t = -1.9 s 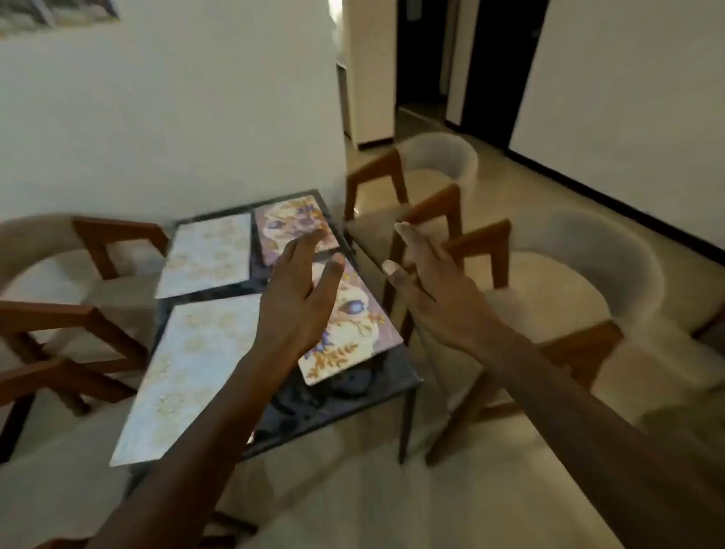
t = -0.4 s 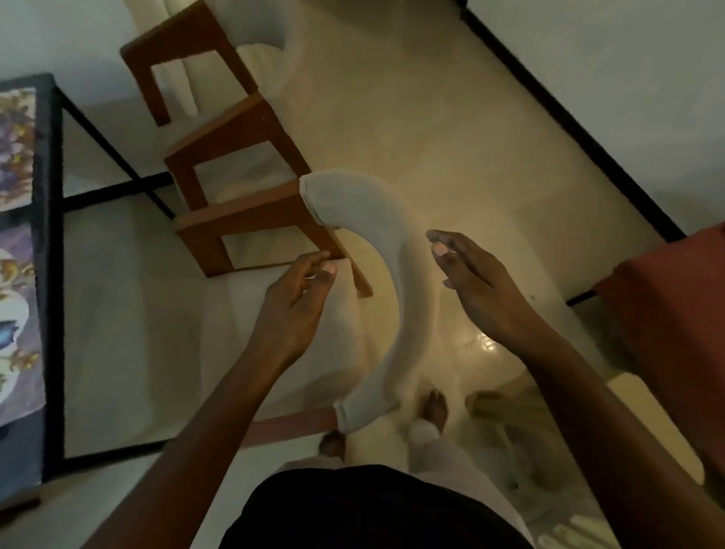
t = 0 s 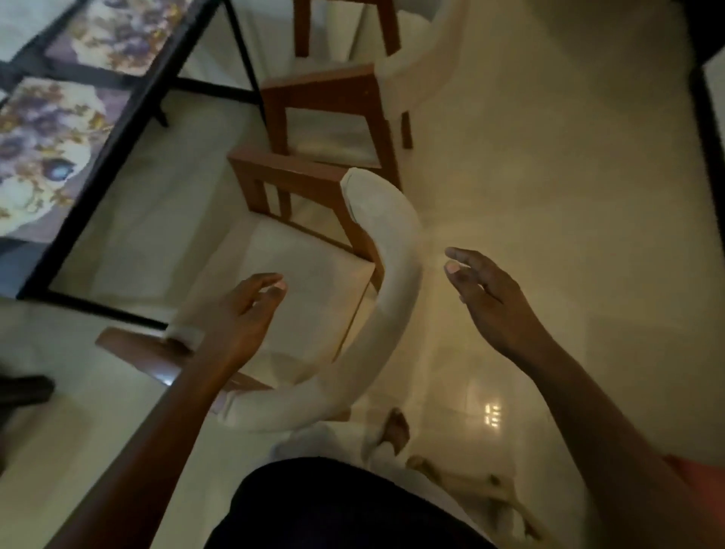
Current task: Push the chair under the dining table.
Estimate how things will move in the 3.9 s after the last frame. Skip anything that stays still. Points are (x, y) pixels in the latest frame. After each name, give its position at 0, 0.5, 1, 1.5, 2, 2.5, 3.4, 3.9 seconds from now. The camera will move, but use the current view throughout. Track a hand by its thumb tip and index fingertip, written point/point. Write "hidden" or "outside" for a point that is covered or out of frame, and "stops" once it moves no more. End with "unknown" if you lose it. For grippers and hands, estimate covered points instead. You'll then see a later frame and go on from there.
wooden armchair with beige cushions: (292, 297) (286, 300) (286, 296) (264, 254) (259, 247) (261, 250) (251, 242) (251, 242)
left hand: (279, 283)/(284, 277) (255, 376)/(234, 372) (263, 387)/(234, 413) (250, 310)/(229, 332) (244, 305)/(223, 327) (245, 305)/(222, 328) (293, 180)/(246, 187) (421, 49)/(385, 48)
right hand: (451, 263)/(446, 248) (374, 217)/(373, 188) (364, 206)/(359, 177) (319, 134)/(312, 117) (313, 128)/(306, 114) (312, 130)/(300, 108) (346, 115)/(338, 91) (471, 40)/(461, 34)

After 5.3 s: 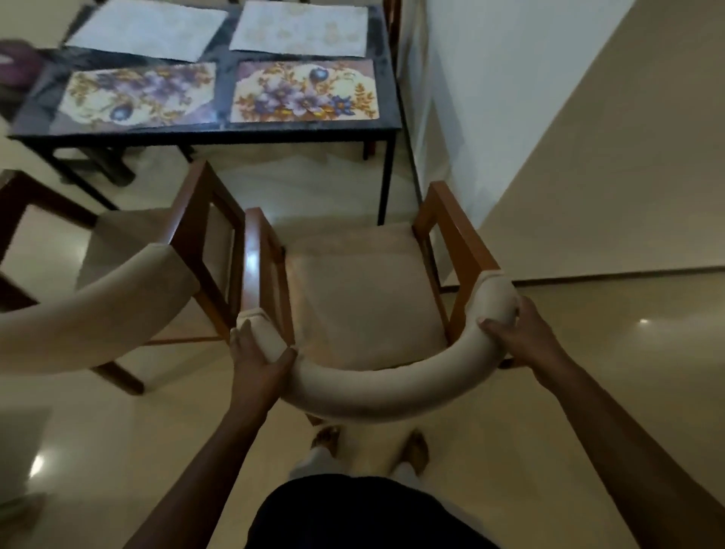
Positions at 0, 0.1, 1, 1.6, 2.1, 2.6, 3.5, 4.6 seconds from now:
wooden armchair with beige cushions: (362, 300) (364, 294) (363, 298) (341, 271) (337, 267) (335, 266) (329, 267) (327, 251)
left hand: (297, 346)/(249, 317) (298, 344)/(244, 324) (279, 325)/(248, 325) (235, 273)/(213, 267) (228, 264)/(206, 257) (223, 266)/(205, 259) (219, 267)/(204, 261) (265, 315)/(248, 292)
right hand: (481, 322)/(510, 293) (484, 314)/(509, 287) (476, 293)/(484, 286) (437, 252)/(442, 252) (426, 243)/(442, 238) (423, 246)/(442, 239) (416, 249)/(438, 241) (356, 292)/(366, 277)

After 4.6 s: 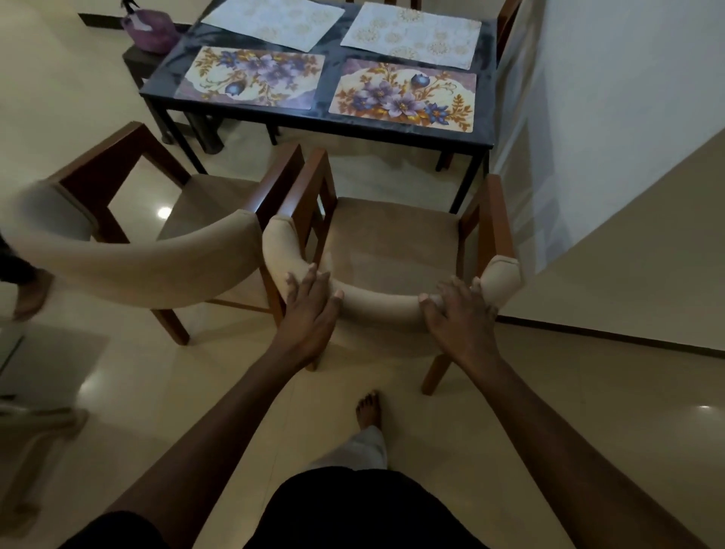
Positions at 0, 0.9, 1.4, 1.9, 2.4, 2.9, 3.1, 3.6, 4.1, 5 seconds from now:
left hand: (337, 294)/(324, 269) (0, 348)/(19, 340) outside outside outside outside outside outside outside outside
right hand: (426, 295)/(436, 283) (97, 335)/(117, 315) outside outside outside outside/(13, 3) outside outside outside outside

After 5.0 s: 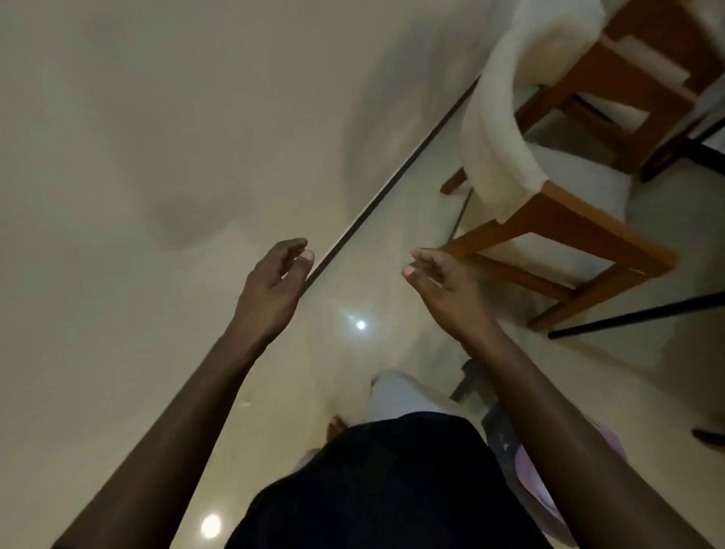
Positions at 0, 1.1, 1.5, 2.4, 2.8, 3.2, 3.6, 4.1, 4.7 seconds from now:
wooden armchair with beige cushions: (561, 209) (561, 209) (548, 191) (548, 199) (571, 195) (574, 206) (579, 198) (581, 194) (580, 188)
left hand: (308, 251)/(310, 240) outside (568, 23)/outside (586, 41)/(594, 36) (637, 28)/(630, 25) (632, 66)/(628, 56) (641, 46)/(641, 36) (652, 41)/(637, 35) (626, 38)/(656, 25)
right hand: (408, 265)/(412, 249) (577, 136)/(586, 169) (565, 151)/(585, 189) (549, 162)/(548, 189) (566, 150)/(565, 172) (583, 152)/(581, 176) (583, 149)/(580, 171) (585, 148)/(576, 173) (591, 131)/(626, 162)

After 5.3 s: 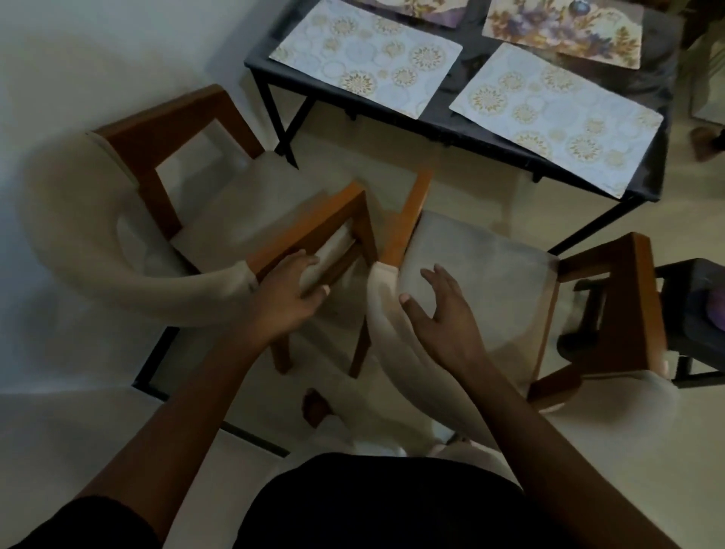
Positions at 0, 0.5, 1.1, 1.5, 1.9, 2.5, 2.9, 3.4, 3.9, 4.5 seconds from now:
wooden armchair with beige cushions: (249, 221) (249, 221) (240, 220) (236, 218) (249, 221) (263, 210) (261, 209) (256, 214) (250, 210) (240, 208)
left hand: (327, 286)/(318, 257) (215, 230)/(203, 205) (117, 172)/(112, 148) (88, 170)/(74, 142) (126, 181)/(111, 178) (142, 185)/(120, 172) (141, 189)/(123, 179) (141, 201)/(120, 190) (144, 199)/(119, 176) (157, 214)/(134, 177)
right hand: (407, 295)/(424, 267) (293, 245)/(310, 215) (238, 236)/(281, 228) (222, 264)/(282, 252) (251, 261)/(276, 260) (318, 243)/(344, 236) (320, 244)/(349, 238) (322, 253)/(356, 245) (327, 252)/(349, 247) (316, 245)/(346, 243)

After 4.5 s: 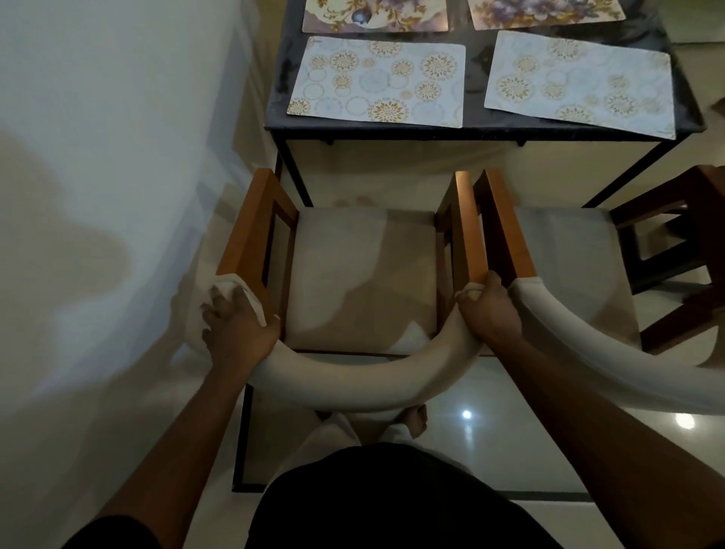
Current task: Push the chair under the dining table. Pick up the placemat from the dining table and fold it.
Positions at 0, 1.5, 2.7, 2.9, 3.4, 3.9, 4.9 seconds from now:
left hand: (278, 319)/(236, 290) (647, 317)/(621, 286) outside outside outside outside outside
right hand: (460, 290)/(481, 276) (711, 335)/(703, 318) outside outside outside outside outside

